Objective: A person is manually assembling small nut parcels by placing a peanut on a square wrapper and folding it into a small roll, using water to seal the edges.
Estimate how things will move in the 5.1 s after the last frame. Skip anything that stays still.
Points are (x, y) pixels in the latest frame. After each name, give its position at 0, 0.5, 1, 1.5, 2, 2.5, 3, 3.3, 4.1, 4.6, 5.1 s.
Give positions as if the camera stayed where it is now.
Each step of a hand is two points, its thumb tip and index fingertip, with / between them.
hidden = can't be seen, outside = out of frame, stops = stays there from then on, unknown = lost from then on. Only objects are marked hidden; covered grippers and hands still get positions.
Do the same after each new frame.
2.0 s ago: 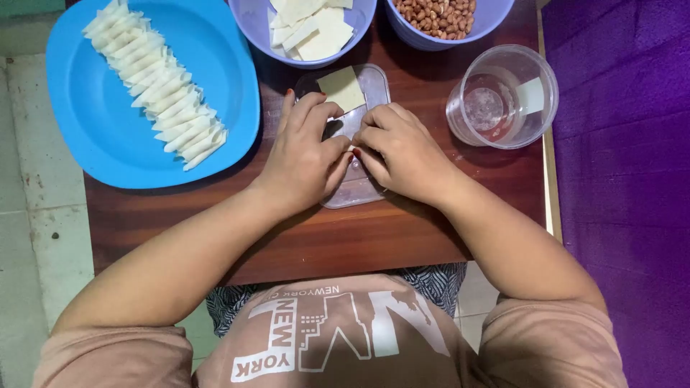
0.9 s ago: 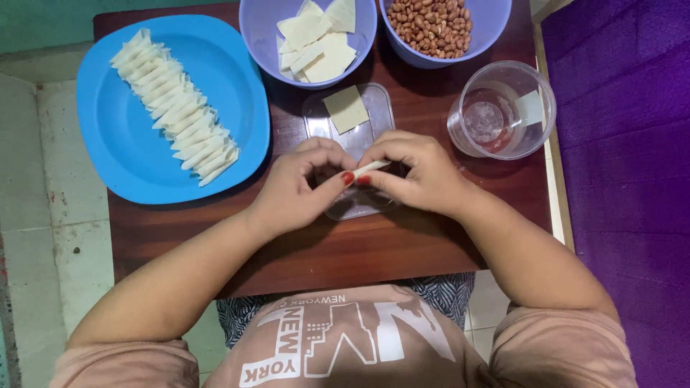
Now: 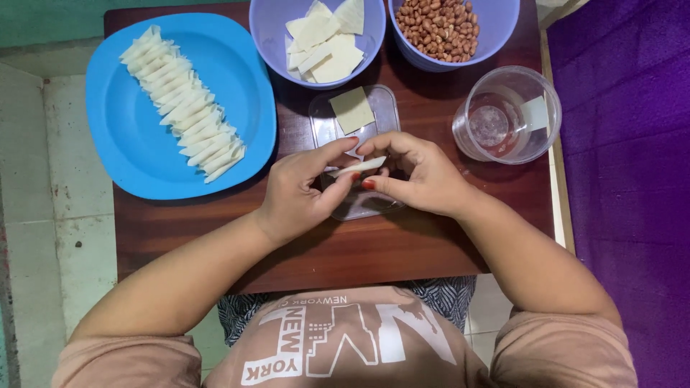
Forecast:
cream square wrapper stack: (351, 110) (351, 110) (351, 110) (351, 110) (351, 110) (351, 110) (351, 110) (351, 110) (354, 110) (360, 115) (370, 143)
left hand: (356, 171)/(357, 140) (351, 179)/(356, 145) (339, 177)/(353, 154) (162, 115)/(174, 108) (172, 113)/(182, 113) (183, 119)/(188, 117) (178, 126)/(182, 115) (180, 126)/(183, 114) (264, 147)/(269, 136) (346, 143)/(347, 132) (361, 164)/(360, 145)
right hand: (366, 185)/(361, 153) (367, 180)/(363, 174) (358, 180)/(357, 173) (352, 170)/(349, 161) (353, 166)/(349, 158) (353, 165)/(349, 159) (361, 164)/(355, 152) (362, 161)/(357, 150) (350, 162)/(340, 142) (365, 157)/(360, 126) (378, 159)/(383, 132)

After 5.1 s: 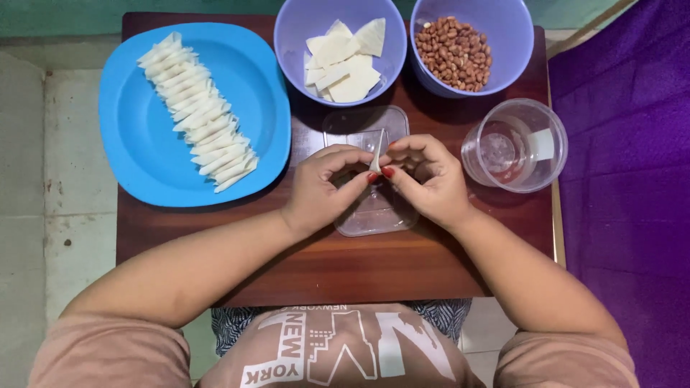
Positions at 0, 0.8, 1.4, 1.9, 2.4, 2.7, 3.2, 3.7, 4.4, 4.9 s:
cream square wrapper stack: (377, 155) (387, 158) (385, 160) (384, 162) (376, 157) (377, 158) (373, 150) (369, 132) (354, 127) (362, 126)
thin translucent square wrapper: hidden hidden hidden hidden hidden hidden (392, 145) (410, 129) (405, 144) (389, 157)
left hand: (372, 174)/(372, 155) (379, 175)/(380, 163) (379, 178)/(381, 167) (373, 171)/(377, 171) (375, 173)/(381, 171) (375, 172)/(378, 172) (350, 150)/(356, 150) (338, 137)/(343, 137) (339, 147)/(313, 116) (352, 172)/(335, 126)
right hand: (388, 170)/(394, 144) (389, 173)/(395, 142) (388, 173)/(393, 142) (389, 176)/(390, 147) (377, 181)/(385, 163) (385, 170)/(385, 169) (405, 146)/(404, 145) (430, 131)/(428, 132) (423, 149)/(425, 150) (406, 159)/(409, 153)

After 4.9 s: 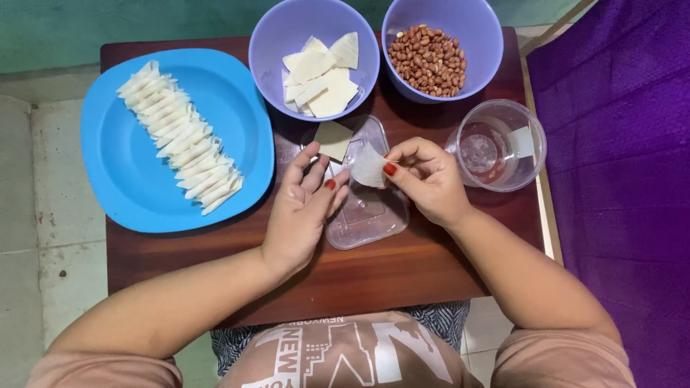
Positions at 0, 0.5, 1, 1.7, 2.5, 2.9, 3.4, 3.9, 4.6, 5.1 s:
thin translucent square wrapper: (370, 167) (359, 180) (358, 198) (353, 187) (361, 229) (357, 192) (353, 189) (363, 180) (366, 185) (367, 187)
left hand: (334, 185)/(315, 142) (352, 195)/(330, 146) (357, 198)/(355, 187) (350, 190)/(353, 180) (329, 174)/(348, 156) (332, 180)/(354, 164) (328, 183)/(348, 170) (358, 213)/(367, 194) (353, 227)/(369, 201) (355, 226)/(368, 201)
right hand: (386, 168)/(388, 162) (376, 180)/(375, 174) (364, 201)/(366, 183) (361, 193)/(364, 184) (368, 216)/(368, 217) (363, 184)/(359, 169) (367, 187)/(364, 179) (370, 181)/(365, 170) (464, 58)/(447, 44) (439, 53)/(430, 38)

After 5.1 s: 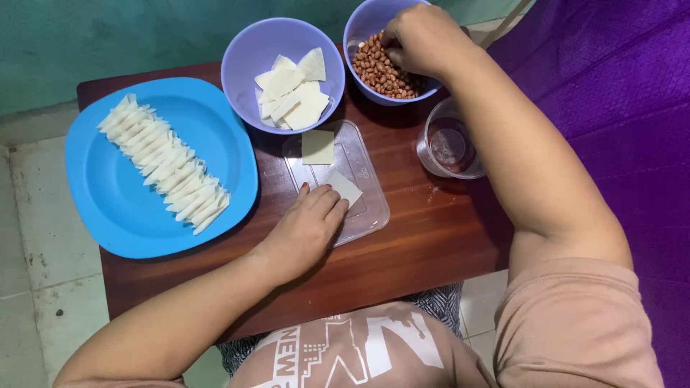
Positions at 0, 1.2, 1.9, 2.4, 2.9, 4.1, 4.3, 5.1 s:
thin translucent square wrapper: (343, 189) (328, 190) (331, 186) (331, 186) (331, 186) (330, 185) (329, 188) (336, 197)
left hand: (336, 228)/(346, 202) (331, 206)/(328, 188) (331, 204)/(336, 191) (330, 200)/(337, 190) (333, 208)/(338, 193) (329, 201)/(343, 187) (330, 202)/(347, 189) (331, 200)/(341, 174)
right hand: (398, 52)/(388, 38) (341, 193)/(339, 186) (343, 197)/(344, 197) (344, 208)/(340, 199) (345, 206)/(342, 200) (347, 202)/(359, 204) (353, 202)/(352, 206) (346, 210)/(344, 199)

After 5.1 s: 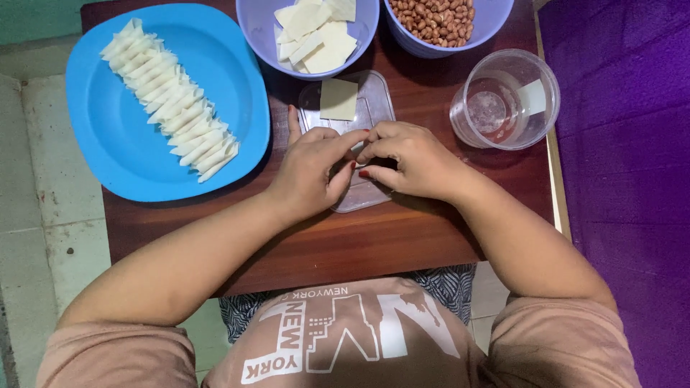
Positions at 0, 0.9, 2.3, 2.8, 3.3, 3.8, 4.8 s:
left hand: (351, 161)/(365, 133) (351, 172)/(365, 136) (355, 166)/(356, 162) (356, 169)/(354, 162) (353, 165)/(349, 162) (354, 161)/(352, 155) (352, 169)/(351, 164)
right hand: (366, 172)/(365, 160) (365, 164)/(369, 163) (362, 160)/(372, 162) (375, 157)/(365, 156) (372, 162)/(372, 161) (365, 165)/(366, 161) (379, 155)/(363, 155)

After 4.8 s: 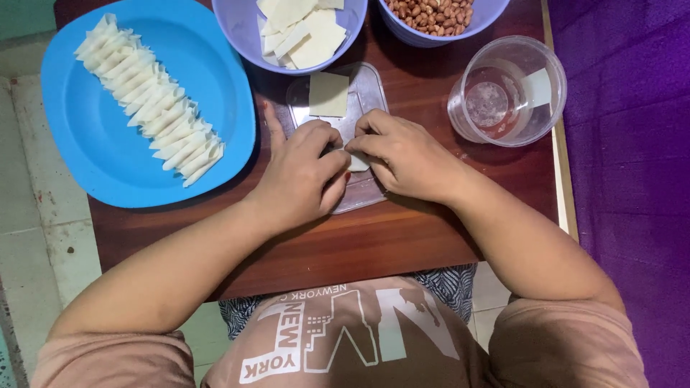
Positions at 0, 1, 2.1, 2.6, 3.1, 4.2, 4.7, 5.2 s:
right hand: (373, 153)/(356, 153) (356, 165)/(370, 161) (368, 156)/(362, 153) (359, 160)/(365, 156) (364, 158)/(364, 154) (362, 163)/(361, 154) (355, 163)/(368, 160) (354, 160)/(367, 159)

